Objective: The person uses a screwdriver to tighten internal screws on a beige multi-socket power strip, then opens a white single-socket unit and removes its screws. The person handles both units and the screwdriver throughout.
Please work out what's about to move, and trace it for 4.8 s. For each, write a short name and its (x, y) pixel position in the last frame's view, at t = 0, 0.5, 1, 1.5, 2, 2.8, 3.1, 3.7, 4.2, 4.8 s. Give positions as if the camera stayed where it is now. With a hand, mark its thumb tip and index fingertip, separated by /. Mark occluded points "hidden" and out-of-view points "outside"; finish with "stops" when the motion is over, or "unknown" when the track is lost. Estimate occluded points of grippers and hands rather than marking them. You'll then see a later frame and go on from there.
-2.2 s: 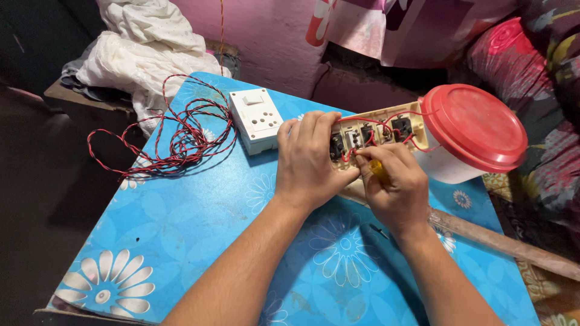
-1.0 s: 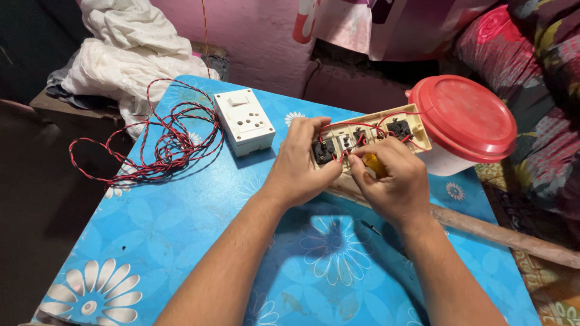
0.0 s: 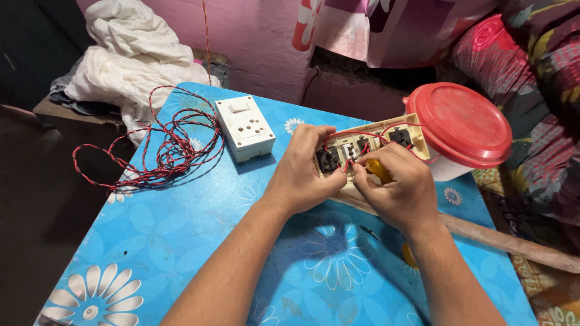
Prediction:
beige multi-socket power strip faceplate with red wiring: (368, 149) (359, 130) (365, 132) (360, 136) (371, 138) (374, 136) (372, 138) (373, 140) (369, 158) (372, 164)
yellow-handled screwdriver: (373, 167) (406, 159) (396, 154) (391, 156) (406, 155) (405, 153) (405, 154) (401, 160) (390, 171) (386, 173)
left hand: (342, 169)/(332, 130) (327, 148)/(313, 120) (330, 155)/(311, 122) (333, 154)/(308, 135) (344, 162)/(329, 122) (347, 168)/(344, 149) (352, 172)/(348, 152) (347, 176)/(346, 159) (349, 189)/(348, 175) (351, 193)/(349, 181)
right hand: (356, 168)/(362, 162) (379, 150)/(385, 173) (376, 150)/(366, 158) (371, 153)/(361, 158) (385, 149)/(373, 155) (387, 150)/(378, 158) (391, 147)/(376, 160) (384, 159)/(379, 180) (371, 175)/(365, 153) (371, 175)/(371, 163)

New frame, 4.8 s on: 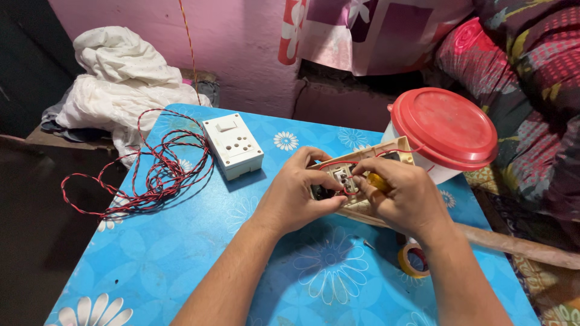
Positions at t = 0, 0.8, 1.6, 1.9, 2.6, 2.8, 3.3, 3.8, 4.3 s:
yellow-handled screwdriver: (374, 180) (414, 162) (378, 166) (373, 169) (375, 171) stops
right hand: (359, 184)/(358, 172) (428, 138)/(404, 149) (367, 157)/(385, 156) (364, 161)/(378, 157) (365, 160)/(381, 157) (362, 160)/(378, 155) (370, 158)/(395, 145) stops

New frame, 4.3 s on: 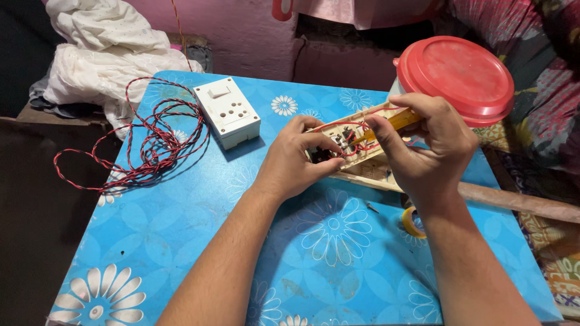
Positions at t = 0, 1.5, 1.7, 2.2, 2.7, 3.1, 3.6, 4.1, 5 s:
yellow-handled screwdriver: (381, 129) (375, 126) (377, 123) (374, 124) (373, 121) (373, 122) (374, 119) (377, 125) (369, 125)
right hand: (370, 117)/(395, 103) (389, 112)/(390, 81) (398, 106)/(392, 69) (373, 108)/(397, 94) (386, 117)/(383, 84) (366, 115)/(394, 91) (394, 111)/(395, 84) (383, 110)/(423, 98) (385, 109)/(396, 93)

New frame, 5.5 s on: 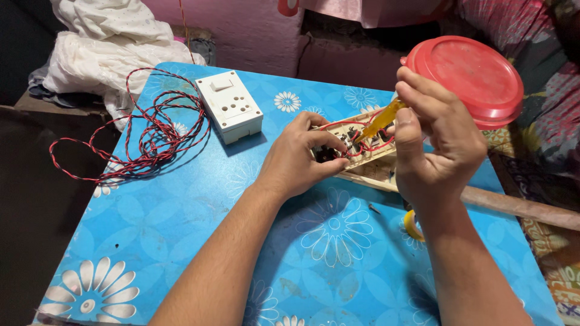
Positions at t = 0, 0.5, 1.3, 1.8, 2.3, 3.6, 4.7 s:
right hand: (403, 109)/(402, 90) (396, 98)/(419, 98) (397, 101)/(410, 89) (395, 106)/(428, 103) (398, 102)/(431, 97) (398, 112)/(402, 88) (393, 111)/(417, 101)

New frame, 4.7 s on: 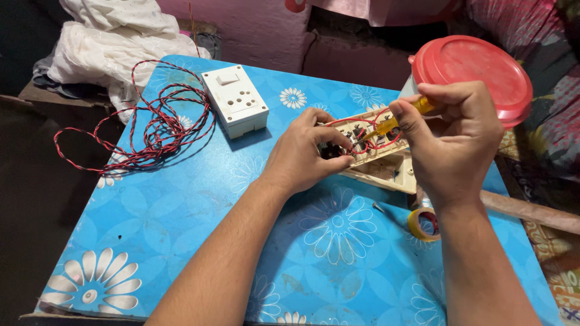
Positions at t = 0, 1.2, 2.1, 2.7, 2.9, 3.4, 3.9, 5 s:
yellow-handled screwdriver: (390, 123) (386, 120) (381, 122) (383, 120) (378, 120) (383, 120) (381, 127) (379, 127)
left hand: (349, 163)/(347, 149) (350, 165)/(348, 150) (348, 165)/(347, 149) (347, 165)/(345, 151) (347, 166)/(344, 150) (345, 165)/(343, 148) (347, 165)/(337, 120) (344, 171)/(345, 112)
right hand: (401, 108)/(426, 98) (402, 112)/(413, 76) (383, 112)/(400, 92) (389, 100)/(404, 92) (382, 99)/(398, 90) (390, 95)/(404, 102) (382, 114)/(389, 104) (396, 133)/(379, 113)

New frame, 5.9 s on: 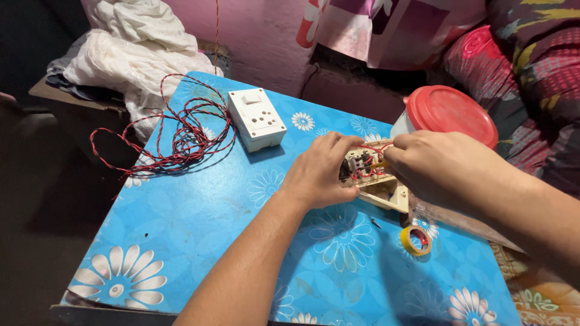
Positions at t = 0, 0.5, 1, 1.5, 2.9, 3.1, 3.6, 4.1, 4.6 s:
beige multi-socket power strip faceplate with red wiring: (373, 162) (375, 162) (373, 160) (372, 161) (374, 163) (373, 163) (393, 149) (421, 142) (436, 187)
yellow-handled screwdriver: (382, 164) (378, 163) (371, 161) (370, 161) (407, 159) (421, 134) (477, 164) (446, 177) hidden
left hand: (353, 189)/(360, 141) (354, 189)/(361, 143) (354, 188)/(362, 141) (352, 186)/(362, 138) (356, 187)/(364, 136) (355, 187)/(362, 134) (365, 183)/(375, 130) (377, 166)/(406, 137) (419, 222)/(429, 163)
right hand: (398, 175)/(398, 164) (398, 168)/(388, 153) (396, 161)/(379, 151) (402, 158)/(369, 153) (413, 169)/(420, 157) (434, 138)/(433, 147) (455, 156)/(463, 153) (473, 157)/(443, 149) (488, 171)/(446, 147)

